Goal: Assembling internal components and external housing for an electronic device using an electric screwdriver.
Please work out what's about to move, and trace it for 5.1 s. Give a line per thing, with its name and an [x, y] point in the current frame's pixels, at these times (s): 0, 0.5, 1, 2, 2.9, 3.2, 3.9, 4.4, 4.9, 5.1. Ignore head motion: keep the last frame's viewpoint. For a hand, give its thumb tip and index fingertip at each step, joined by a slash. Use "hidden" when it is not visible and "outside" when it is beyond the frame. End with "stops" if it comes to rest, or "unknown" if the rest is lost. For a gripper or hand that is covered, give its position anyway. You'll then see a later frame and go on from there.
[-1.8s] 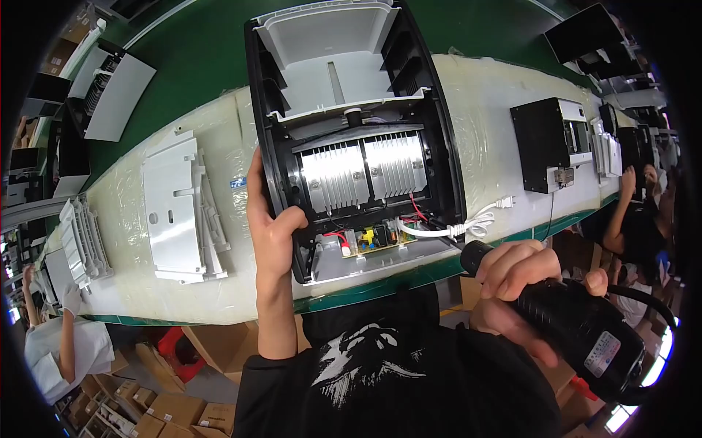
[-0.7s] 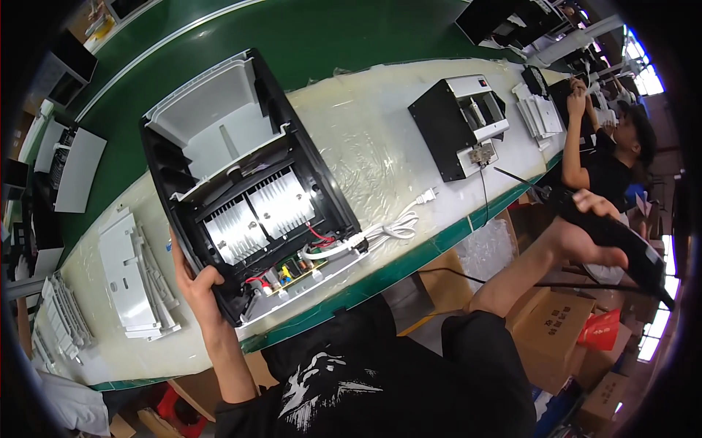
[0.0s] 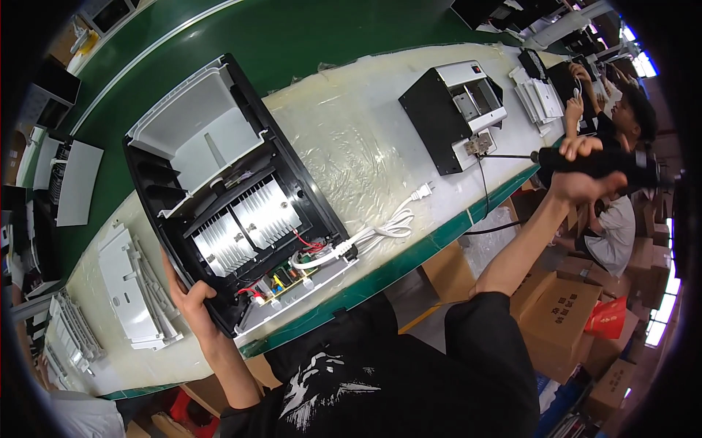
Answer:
black and white device housing: [230, 192] [231, 198] [232, 197] [213, 212] [203, 216] [202, 213] [236, 206] [257, 230] [259, 223] [259, 224]
black electric screwdriver: [598, 164] [543, 91] outside [281, 415] [240, 403] [235, 407] [582, 325] [608, 213] [592, 150] [570, 84]
left hand: [208, 289]/[169, 242] [211, 282]/[173, 233] [222, 269]/[181, 225] [224, 276]/[178, 231] [230, 271]/[176, 233] [230, 269]/[175, 231] [222, 283]/[182, 233] [233, 324]/[185, 268] [232, 319]/[182, 261] [232, 317]/[183, 261]
right hand: [625, 189]/[586, 143] [554, 71]/[544, 70] outside/[352, 428] outside/[269, 418] [268, 434]/[227, 402] [264, 427]/[215, 394] [585, 409]/[644, 302] [622, 248]/[596, 184] [626, 167]/[587, 133] [590, 70]/[570, 70]

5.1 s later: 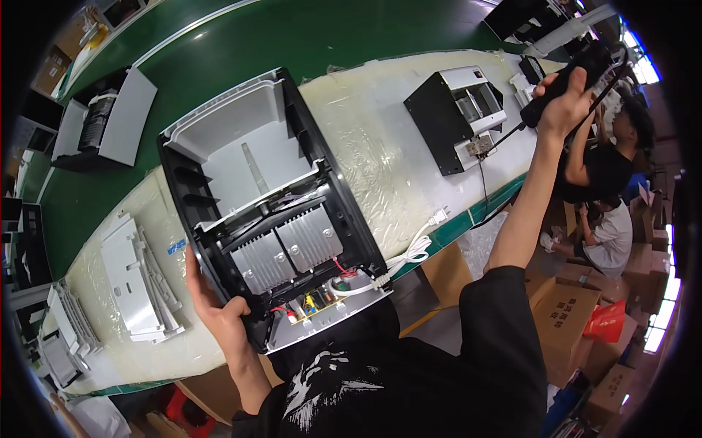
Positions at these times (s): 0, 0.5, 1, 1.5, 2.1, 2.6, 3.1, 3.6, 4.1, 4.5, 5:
black electric screwdriver: [565, 85] [607, 127] [534, 81] [485, 66] [403, 77] [401, 86] [402, 105] [397, 107] [464, 101] [607, 176] [594, 181]
right hand: [583, 72]/[566, 73] [651, 126]/[604, 97] unknown

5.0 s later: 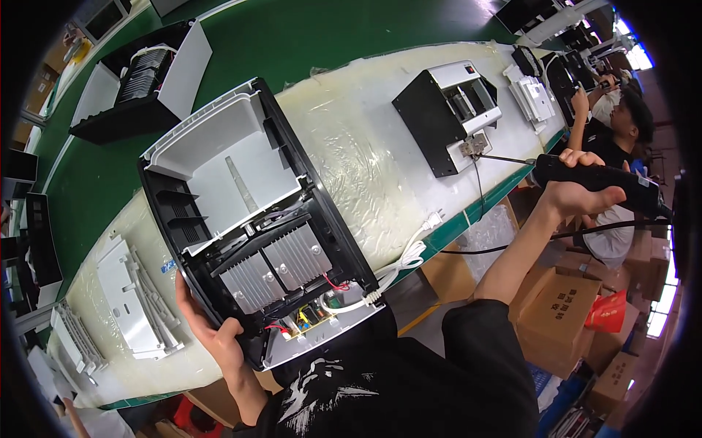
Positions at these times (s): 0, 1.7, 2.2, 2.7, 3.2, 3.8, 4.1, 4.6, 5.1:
black and white device housing: [258, 223] [273, 220] [266, 226] [261, 221] [260, 222] [259, 221] [261, 219] stops
black electric screwdriver: [598, 182] hidden [19, 282] [57, 304] [66, 309] [62, 295] [72, 310] [74, 299] [72, 285]
left hand: [235, 326]/[180, 268] [244, 308]/[195, 258] [243, 319]/[193, 265] [243, 326]/[194, 275] [243, 328]/[194, 277] [244, 327]/[198, 275] [246, 328]/[203, 277] [246, 327]/[196, 275] [242, 317]/[190, 268]

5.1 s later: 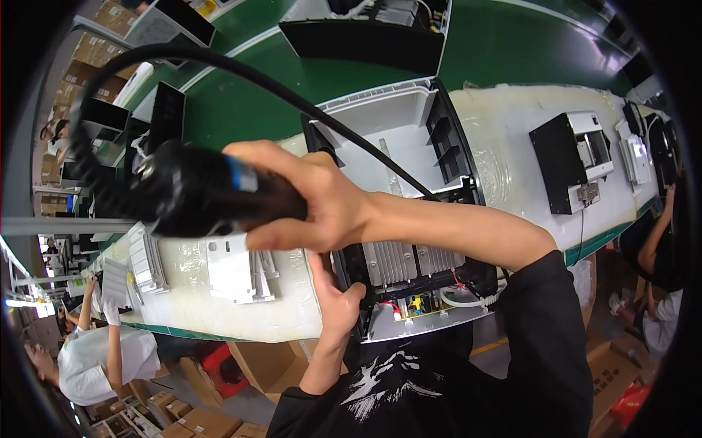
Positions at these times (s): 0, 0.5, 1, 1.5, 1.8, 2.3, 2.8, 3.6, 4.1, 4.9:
black and white device housing: [400, 203] [409, 211] [428, 197] [431, 218] [437, 213] [421, 207] stops
black electric screwdriver: [219, 195] [663, 152] hidden [676, 252] hidden [672, 194] [670, 228] [641, 334] [648, 352] hidden
left hand: [358, 288]/[323, 228] [337, 247]/[345, 181] [432, 122]/[446, 119] [453, 166]/[494, 158] [355, 233]/[332, 188] [373, 285]/[339, 223] [372, 278]/[333, 211] [371, 276]/[330, 213] [485, 325]/[496, 294] [480, 355]/[491, 325]

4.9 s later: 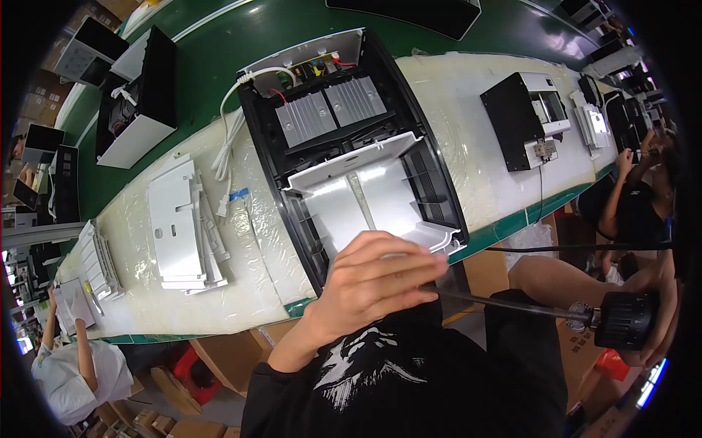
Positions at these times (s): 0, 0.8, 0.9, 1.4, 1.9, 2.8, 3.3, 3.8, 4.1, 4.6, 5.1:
black and white device housing: [351, 164] [351, 163] [351, 162] [351, 163] [352, 162] [352, 162] [352, 161] [369, 157] [368, 157] [368, 157] [360, 163]
black electric screwdriver: [634, 320] [616, 274] [606, 268] [591, 266] [582, 247] [561, 263] [653, 281] [642, 210] [640, 205] [623, 97] [649, 166]
left hand: [430, 304]/[436, 269] [345, 231]/[339, 261] [345, 232]/[339, 262] [337, 232]/[334, 265] unknown
right hand: [663, 320]/[668, 304] [630, 345]/[629, 300] [631, 361]/[630, 290] [604, 348]/[599, 208] [573, 342]/[572, 199] [560, 319]/[560, 217] unknown

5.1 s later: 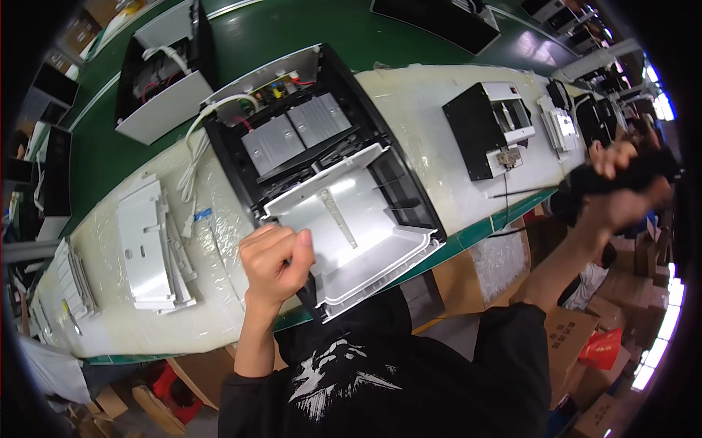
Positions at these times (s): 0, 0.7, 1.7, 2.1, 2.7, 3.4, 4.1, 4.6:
black electric screwdriver: [620, 175] [532, 410] [399, 388] [366, 382] [353, 379] [380, 369] [450, 130] [414, 125]
left hand: [305, 233]/[297, 258] [318, 232]/[305, 259] [317, 240]/[303, 268] [318, 240]/[303, 267] [324, 238]/[312, 265] [327, 237]/[314, 263] [261, 245]/[263, 259] [217, 188]/[202, 169]
right hand: [658, 182]/[636, 136] outside/[550, 409] [487, 412]/[384, 391] outside/[419, 392] [423, 404]/[348, 378] [430, 372]/[359, 368] [444, 130]/[454, 103] [430, 184]/[418, 174]

